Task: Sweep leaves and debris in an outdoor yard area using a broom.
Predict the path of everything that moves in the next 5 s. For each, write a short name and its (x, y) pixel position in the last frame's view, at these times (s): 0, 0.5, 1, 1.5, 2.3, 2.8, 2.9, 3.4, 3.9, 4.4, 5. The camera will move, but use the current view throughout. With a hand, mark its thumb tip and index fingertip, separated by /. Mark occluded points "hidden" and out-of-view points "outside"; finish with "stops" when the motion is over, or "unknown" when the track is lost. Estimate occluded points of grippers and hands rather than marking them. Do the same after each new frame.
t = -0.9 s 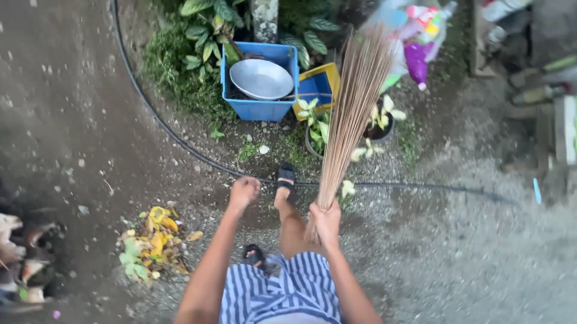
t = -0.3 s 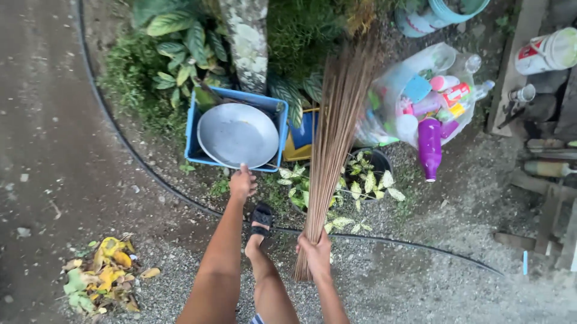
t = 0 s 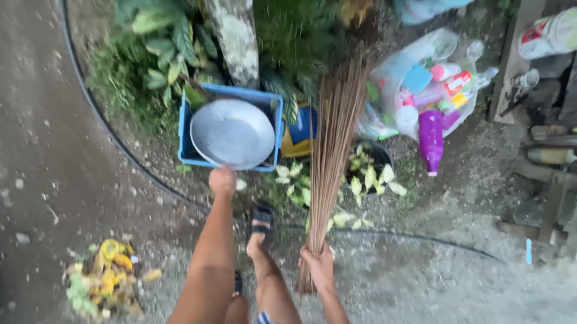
stick broom: (330, 167) (319, 206) (369, 321) outside outside outside outside outside outside outside outside
round metal pan: (233, 134) (229, 154) (264, 253) outside outside outside outside outside (553, 287) outside outside
left hand: (226, 160)/(234, 171) (225, 175)/(231, 179) (244, 252)/(244, 259) (346, 316)/(332, 307) outside outside outside (507, 323)/(491, 316) (538, 284)/(525, 285) outside outside
right hand: (303, 248)/(307, 242) (284, 284)/(286, 279) outside outside outside outside outside outside outside outside outside

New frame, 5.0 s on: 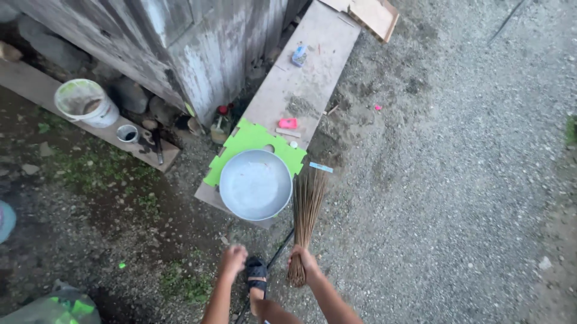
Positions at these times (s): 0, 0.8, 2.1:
stick broom: (305, 223) outside outside
left hand: (245, 245)/(246, 247) outside outside
right hand: (293, 249)/(291, 252) outside outside

